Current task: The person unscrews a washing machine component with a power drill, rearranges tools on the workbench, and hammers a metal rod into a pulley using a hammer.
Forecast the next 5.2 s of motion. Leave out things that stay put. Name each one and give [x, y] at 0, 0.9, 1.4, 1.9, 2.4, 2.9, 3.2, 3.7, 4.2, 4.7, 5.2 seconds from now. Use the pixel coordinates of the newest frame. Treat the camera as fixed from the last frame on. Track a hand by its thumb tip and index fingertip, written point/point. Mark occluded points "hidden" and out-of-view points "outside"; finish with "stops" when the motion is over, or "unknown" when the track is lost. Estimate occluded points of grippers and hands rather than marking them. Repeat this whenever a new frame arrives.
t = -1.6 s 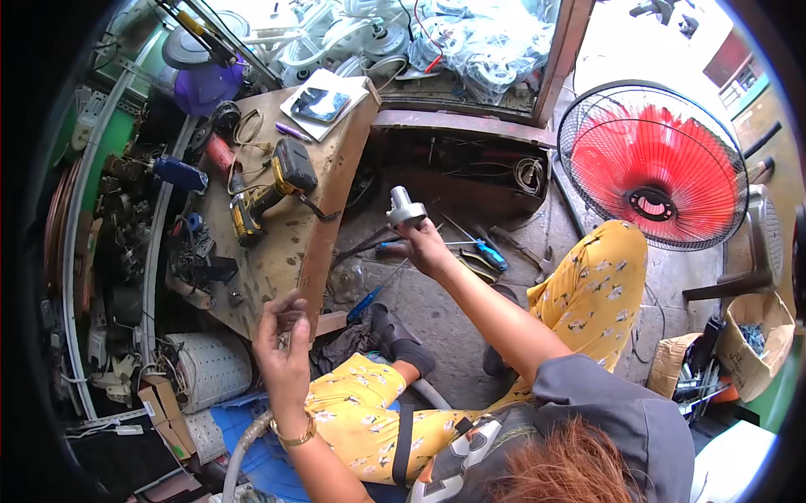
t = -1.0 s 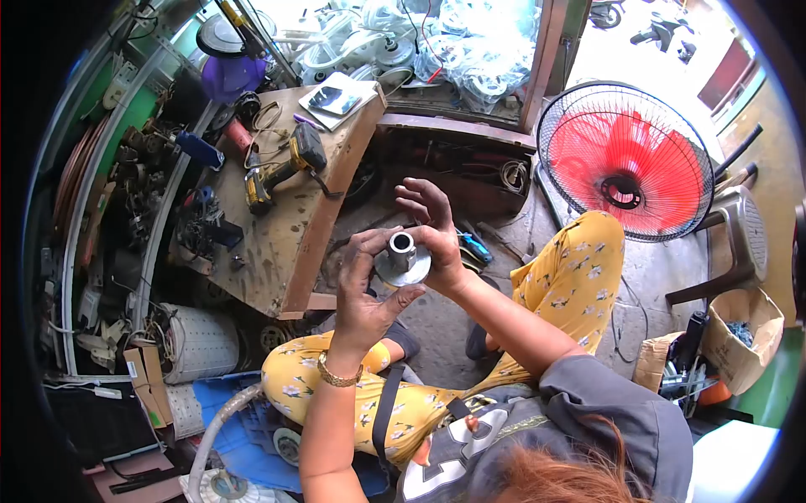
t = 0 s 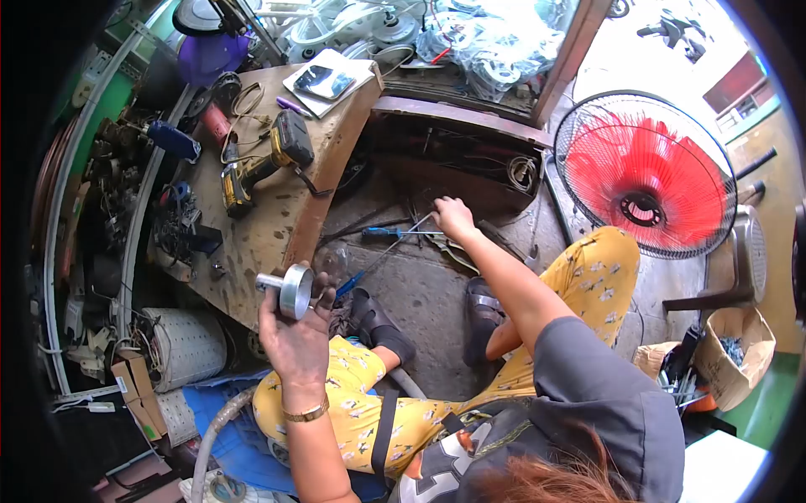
silver metal pulley with hub: [288, 289] [244, 284] [198, 318] [187, 372] [229, 363] [172, 321] [157, 305] [130, 274] [105, 236] [199, 304] [242, 298]
long dark T-handle wrench rod: [368, 228] [368, 228] [368, 228] [368, 228] [368, 228] [368, 228] [368, 228] [368, 207] [390, 270] [415, 235] [434, 229]
dark T-handle socket wrench: [365, 218] [365, 218] [384, 258] [401, 291] stops
rusty metal pulley: hidden hidden hidden hidden hidden hidden hidden [163, 197] [122, 201] [209, 270] [233, 251]
left hand: [267, 290]/[283, 265] [238, 284]/[233, 274] [189, 322]/[181, 307] [174, 362]/[174, 360] [223, 354]/[221, 352] [174, 308]/[171, 304] [173, 228]/[178, 220] [153, 209]/[147, 208] [109, 221]/[102, 216] [207, 293]/[196, 293] [244, 293]/[230, 286]
right hand: [434, 216]/[437, 207] [390, 213]/[386, 204] [431, 211]/[428, 207] [433, 306]/[432, 297] [405, 234]/[397, 218] [403, 218]/[403, 211] [410, 226]/[405, 219] [393, 211]/[399, 202] [433, 226]/[439, 234] [452, 218]/[443, 226] [500, 203]/[494, 209]

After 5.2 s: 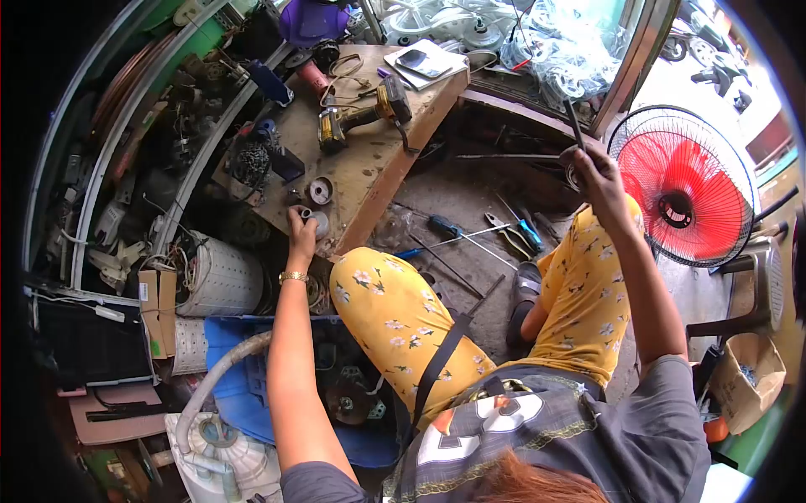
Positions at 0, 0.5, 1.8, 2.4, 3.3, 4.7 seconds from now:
silver metal pulley with hub: [314, 223] [467, 224] [466, 247] [447, 252] hidden hidden
long dark T-handle wrench rod: [529, 157] [583, 40] [391, 172] [319, 194] [428, 190] [450, 195]
left hand: [317, 217]/[304, 210] [463, 228]/[463, 205] [450, 232]/[449, 238] [437, 226]/[437, 248] [442, 229]/[450, 252] [451, 226]/[457, 247]
right hand: [574, 154]/[568, 161] outside [370, 107]/[386, 116] [554, 232]/[562, 243] unknown

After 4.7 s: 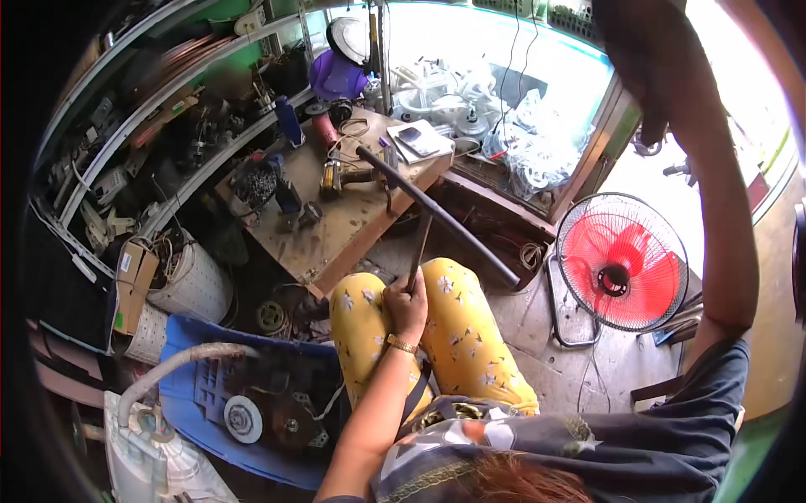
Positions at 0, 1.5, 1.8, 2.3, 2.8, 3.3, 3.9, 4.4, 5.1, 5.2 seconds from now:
silver metal pulley with hub: hidden hidden [414, 284] [426, 308] [427, 307] [476, 332] [454, 332] [442, 306] [442, 280] [443, 281]
long dark T-handle wrench rod: [419, 244] [459, 250] [363, 182] [412, 208] [454, 221] [482, 211] [481, 230] [452, 204] [374, 168] [374, 167]
claw hammer: [636, 69] [626, 143] [587, 151] [500, 129] [458, 141] [518, 138] [511, 173] [508, 141] [471, 267] [467, 269]
left hand: [417, 267]/[418, 286] [433, 271]/[427, 281] [411, 231]/[399, 259] [431, 264]/[423, 289] [419, 307]/[410, 284] [488, 305]/[489, 309] [463, 307]/[474, 309] [443, 276]/[444, 283] [426, 246]/[432, 255] [428, 249]/[432, 258]
right hand: [573, 90]/[572, 82] [640, 150]/[618, 168] [581, 134]/[562, 152] [439, 142]/[454, 124] [451, 176]/[469, 153] [472, 116]/[484, 122] [488, 171]/[498, 180] [482, 136]/[479, 126] [448, 287]/[454, 278] [447, 286]/[452, 277]

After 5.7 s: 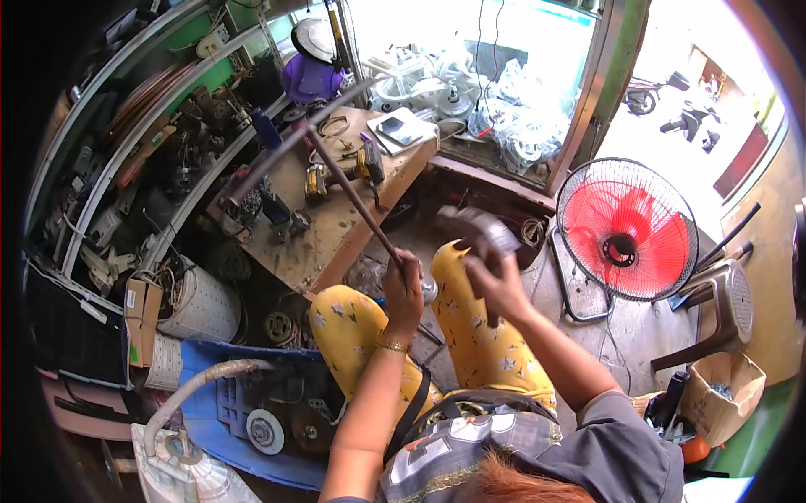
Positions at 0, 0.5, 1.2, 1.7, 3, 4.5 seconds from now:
silver metal pulley with hub: [426, 288] [439, 292] [441, 306] [440, 310] hidden [453, 317]
long dark T-handle wrench rod: [353, 195] [433, 207] [427, 252] [410, 243] [423, 256] [467, 231]
claw hammer: [486, 249] [444, 122] [442, 190] [492, 119] [537, 59] hidden
left hand: [416, 257]/[415, 265] [442, 276]/[432, 265] [421, 285]/[437, 293] [424, 290]/[435, 294] [427, 297]/[434, 304] [454, 320]/[450, 298]
right hand: [465, 260]/[465, 243] [427, 159]/[436, 137] [427, 218]/[429, 195] [496, 163]/[487, 156] [537, 134]/[535, 127] [498, 164]/[502, 145]

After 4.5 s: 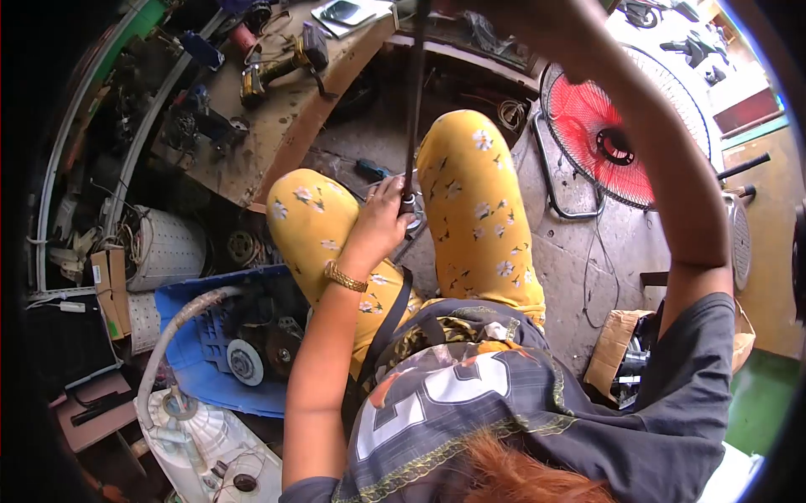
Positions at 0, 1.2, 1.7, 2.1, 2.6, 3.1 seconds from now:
silver metal pulley with hub: [411, 211] [229, 202] [296, 179] [289, 176] [301, 164] [341, 177]
long dark T-handle wrench rod: [414, 101] [408, 149] stops
claw hammer: hidden [470, 142] [455, 151] stops
left hand: [413, 214]/[405, 188] [218, 210]/[230, 188] [268, 186]/[285, 171] [268, 177]/[280, 166] [288, 163]/[289, 157] [346, 181]/[335, 167]
right hand: outside [462, 161]/[484, 153] [433, 291]/[435, 291] [436, 304]/[440, 302] [427, 297]/[425, 300] [365, 166]/[366, 162]

